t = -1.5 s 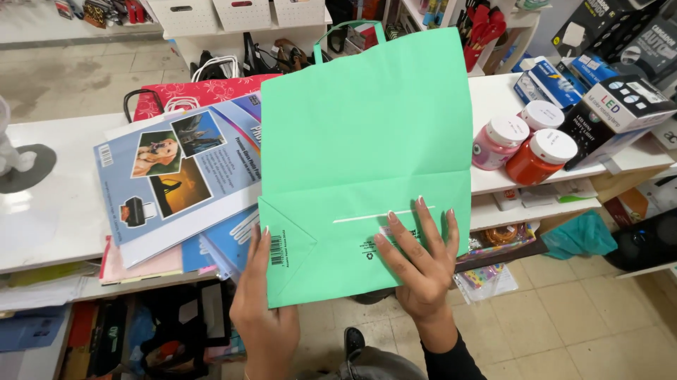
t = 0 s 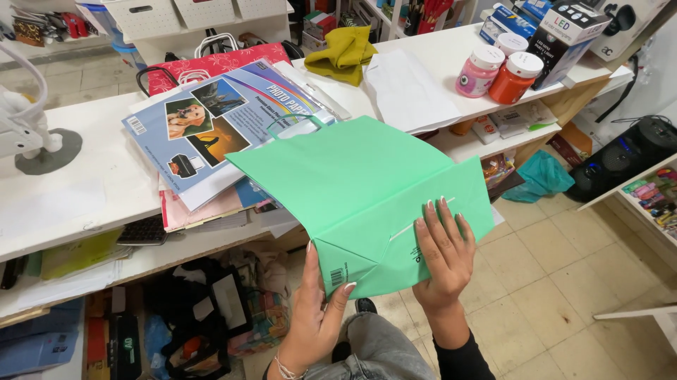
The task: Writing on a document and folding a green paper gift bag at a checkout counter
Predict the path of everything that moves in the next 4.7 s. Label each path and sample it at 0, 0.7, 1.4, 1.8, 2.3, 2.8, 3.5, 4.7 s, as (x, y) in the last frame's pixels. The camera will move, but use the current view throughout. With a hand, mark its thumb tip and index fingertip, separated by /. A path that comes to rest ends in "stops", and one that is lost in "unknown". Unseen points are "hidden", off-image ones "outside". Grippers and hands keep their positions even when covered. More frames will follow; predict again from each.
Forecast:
green paper gift bag: (365, 203) (372, 207) (354, 203) (372, 205) (360, 208) (397, 205) (364, 208) (370, 210)
left hand: (347, 288)/(309, 245) (365, 299)/(326, 258) (357, 297)/(325, 271) (350, 295)/(311, 264) (367, 306)/(338, 282) (357, 290)/(312, 245) (356, 287)/(325, 241) (336, 279)/(283, 233)
right hand: (431, 243)/(416, 221) (440, 248)/(431, 225) (434, 229)/(431, 211) (439, 250)/(432, 235) (434, 256)/(439, 226) (445, 258)/(427, 243) (432, 249)/(414, 231) (419, 250)/(402, 247)

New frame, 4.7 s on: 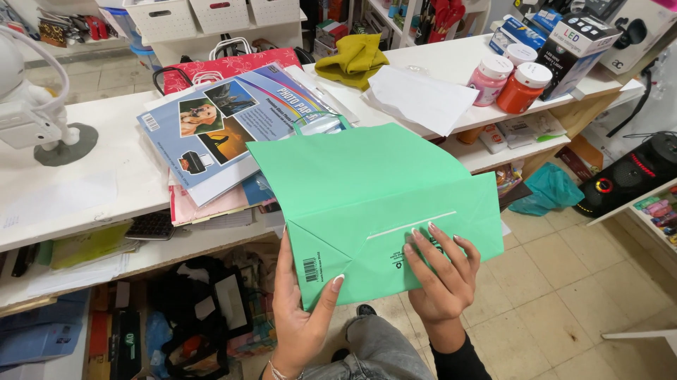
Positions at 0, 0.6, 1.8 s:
green paper gift bag: (372, 211) (351, 198) (373, 201)
left hand: (336, 278)/(286, 231) (340, 275)/(292, 228) (357, 265)/(371, 239)
right hand: (421, 253)/(403, 250) (418, 241)/(389, 215) (431, 239)/(412, 222)

